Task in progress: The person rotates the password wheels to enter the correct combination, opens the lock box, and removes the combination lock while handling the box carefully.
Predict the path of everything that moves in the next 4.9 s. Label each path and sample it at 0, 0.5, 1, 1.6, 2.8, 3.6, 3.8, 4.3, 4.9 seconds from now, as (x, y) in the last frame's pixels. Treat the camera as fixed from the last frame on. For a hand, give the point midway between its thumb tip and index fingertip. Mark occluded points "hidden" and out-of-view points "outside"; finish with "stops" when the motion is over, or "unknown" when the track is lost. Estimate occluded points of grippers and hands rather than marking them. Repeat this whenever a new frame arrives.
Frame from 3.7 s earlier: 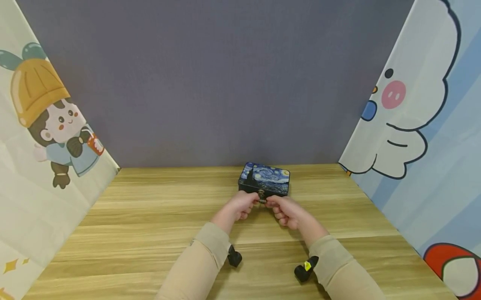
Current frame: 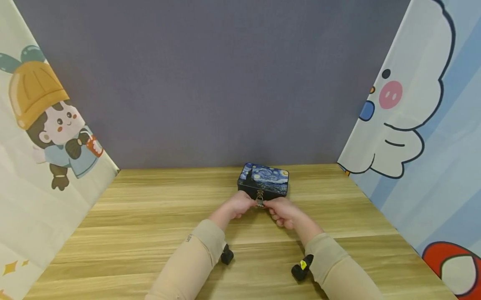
right hand: (268, 208) (263, 208) (264, 209) (263, 208) (259, 216) stops

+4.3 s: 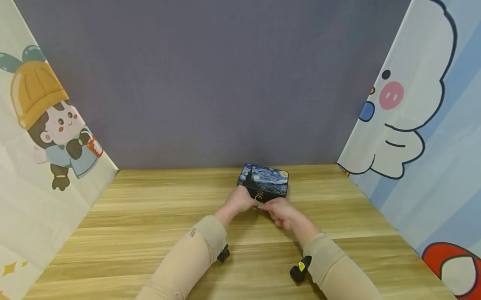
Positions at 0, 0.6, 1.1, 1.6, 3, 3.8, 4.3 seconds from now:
left hand: (256, 206) (252, 204) (250, 200) (252, 200) (252, 201) (245, 200) (242, 198)
right hand: (263, 210) (264, 210) (265, 210) (265, 209) (269, 209) (261, 207) (255, 203)

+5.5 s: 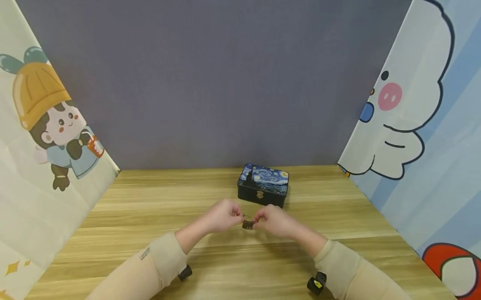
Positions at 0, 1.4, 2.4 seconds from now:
small metal combination padlock: (248, 223) (245, 237) (244, 237)
left hand: (243, 223) (235, 235) unknown
right hand: (255, 229) (254, 241) unknown

